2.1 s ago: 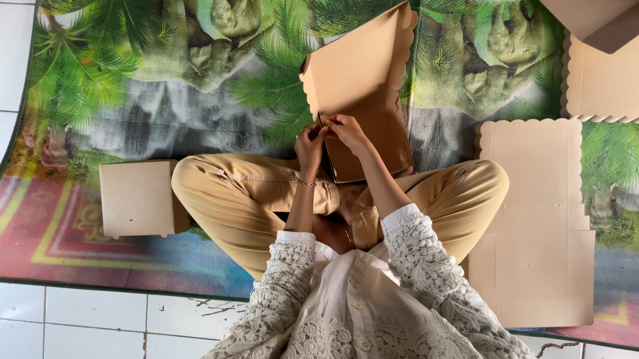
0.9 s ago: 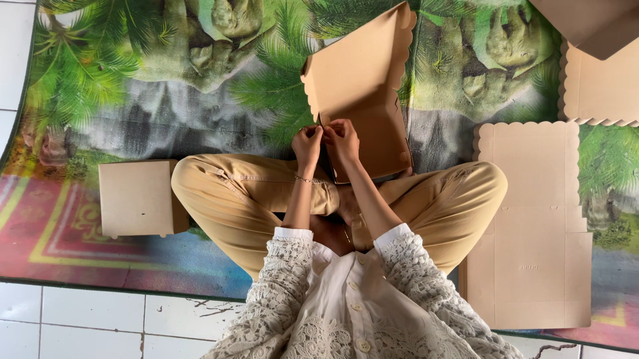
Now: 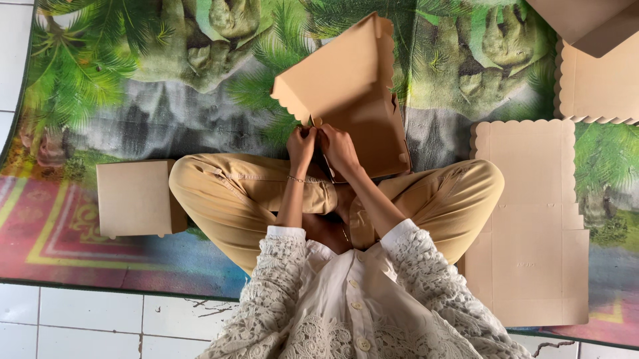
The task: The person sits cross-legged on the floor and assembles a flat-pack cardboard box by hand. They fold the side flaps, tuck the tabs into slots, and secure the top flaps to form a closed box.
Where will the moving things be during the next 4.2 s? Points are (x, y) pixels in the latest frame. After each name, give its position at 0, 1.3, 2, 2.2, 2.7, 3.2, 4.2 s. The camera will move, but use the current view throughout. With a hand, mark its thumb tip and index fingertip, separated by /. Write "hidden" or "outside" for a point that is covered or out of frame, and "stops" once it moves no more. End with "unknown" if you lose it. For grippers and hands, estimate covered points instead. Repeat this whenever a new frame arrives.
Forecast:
brown cardboard box with scalloped lid: (349, 98) (333, 96) (339, 96) (340, 93) (340, 92) (333, 94) (336, 109)
left hand: (316, 126)/(314, 130) (307, 124)/(303, 129) (304, 115)/(303, 124) (303, 114)/(307, 124) (344, 116)/(338, 105) (380, 100)/(367, 101) (370, 123)/(367, 120)
right hand: (323, 133)/(319, 132) (348, 121)/(343, 118) (390, 122)/(392, 116) (386, 116)/(387, 109) (383, 128)/(383, 115) (379, 132)/(379, 121) (385, 123)/(385, 119)

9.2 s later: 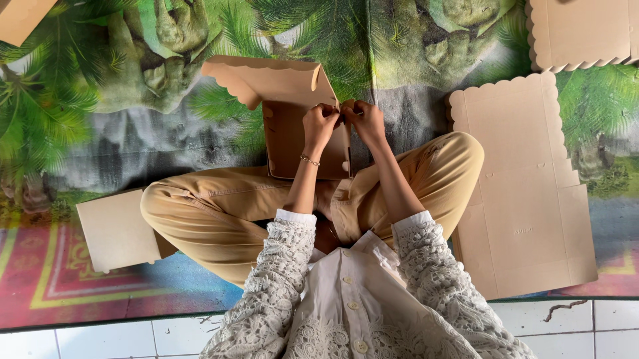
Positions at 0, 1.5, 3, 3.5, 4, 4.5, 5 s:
brown cardboard box with scalloped lid: (295, 115) (297, 111) (304, 102) (308, 98) (306, 99) (303, 100) (300, 102)
left hand: (336, 110)/(337, 112) (341, 112)/(340, 109) (343, 110)/(342, 106) (344, 109)/(341, 103) (356, 115)/(350, 111) (349, 122)/(349, 111) (345, 119)/(343, 111)

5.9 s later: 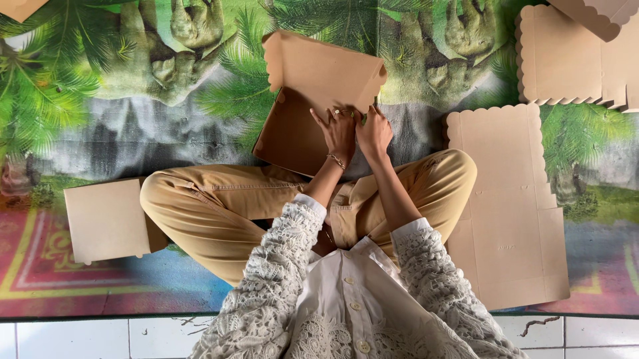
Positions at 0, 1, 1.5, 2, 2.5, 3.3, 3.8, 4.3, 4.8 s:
brown cardboard box with scalloped lid: (315, 104) (312, 104) (312, 107) (325, 105) (327, 100) (310, 124) (307, 133) stops
left hand: (342, 121)/(342, 114) (333, 157)/(328, 150) (327, 156)/(324, 154) (289, 158)/(259, 148) (360, 134)/(347, 119) (341, 129)/(342, 130) (268, 162)/(266, 159) (281, 124)/(274, 121) (274, 134)/(263, 144)
right hand: (357, 111)/(365, 116) (362, 129)/(365, 101) (345, 129)/(358, 106) (379, 122)/(380, 103) (383, 115)/(382, 97) (369, 147)/(360, 116) (363, 155)/(354, 122) (348, 148)/(351, 122) (340, 143)/(350, 123)

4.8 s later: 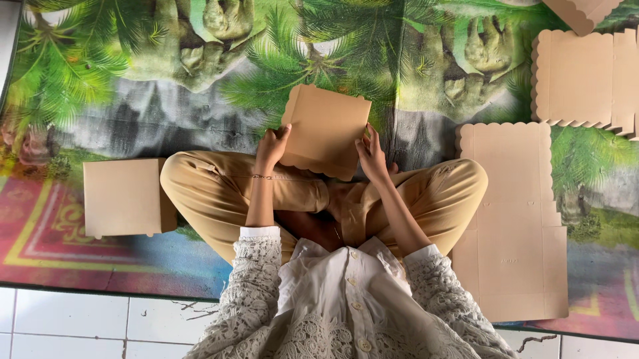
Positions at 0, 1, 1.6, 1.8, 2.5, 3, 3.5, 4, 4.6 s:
brown cardboard box with scalloped lid: (324, 131) (332, 119) (369, 118) (369, 119) (379, 120) stops
left hand: (293, 126)/(280, 136) (288, 127)/(283, 127) (332, 151)/(337, 125) (337, 141)/(345, 123) (346, 130)/(346, 126) (344, 136)/(343, 132) (347, 136)/(346, 133) (339, 127)/(348, 144) (353, 146)/(349, 148)
right hand: (358, 140)/(368, 122) (364, 137)/(376, 114) (400, 122)/(400, 109) (407, 113)/(406, 103) (369, 132)/(361, 120) (363, 140)/(361, 144) (357, 141)/(353, 143) (366, 145)/(363, 138) (366, 148)/(371, 135)

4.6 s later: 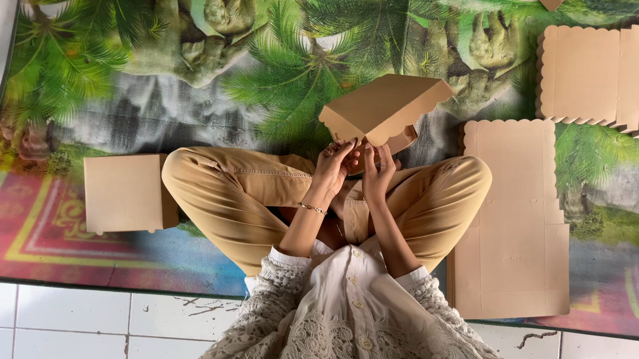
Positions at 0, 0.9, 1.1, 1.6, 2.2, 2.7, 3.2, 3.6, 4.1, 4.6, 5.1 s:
brown cardboard box with scalloped lid: (381, 115) (388, 117) (398, 120) (408, 119) (403, 117) (403, 115) (392, 116) (388, 115) stops
left hand: (357, 143)/(353, 145) (371, 157)/(370, 157) (366, 153)/(362, 156) (396, 142)/(422, 119) (400, 129)/(411, 115) (382, 149)/(367, 130) (379, 151)/(372, 154) (369, 153)/(358, 156) (370, 156)/(367, 158) stops
right hand: (370, 145)/(374, 132) (372, 154)/(371, 161) (397, 156)/(396, 152) (429, 143)/(425, 143) (408, 141)/(408, 139) (413, 141)/(409, 139) (396, 149)/(392, 155) (379, 150)/(380, 157) stops

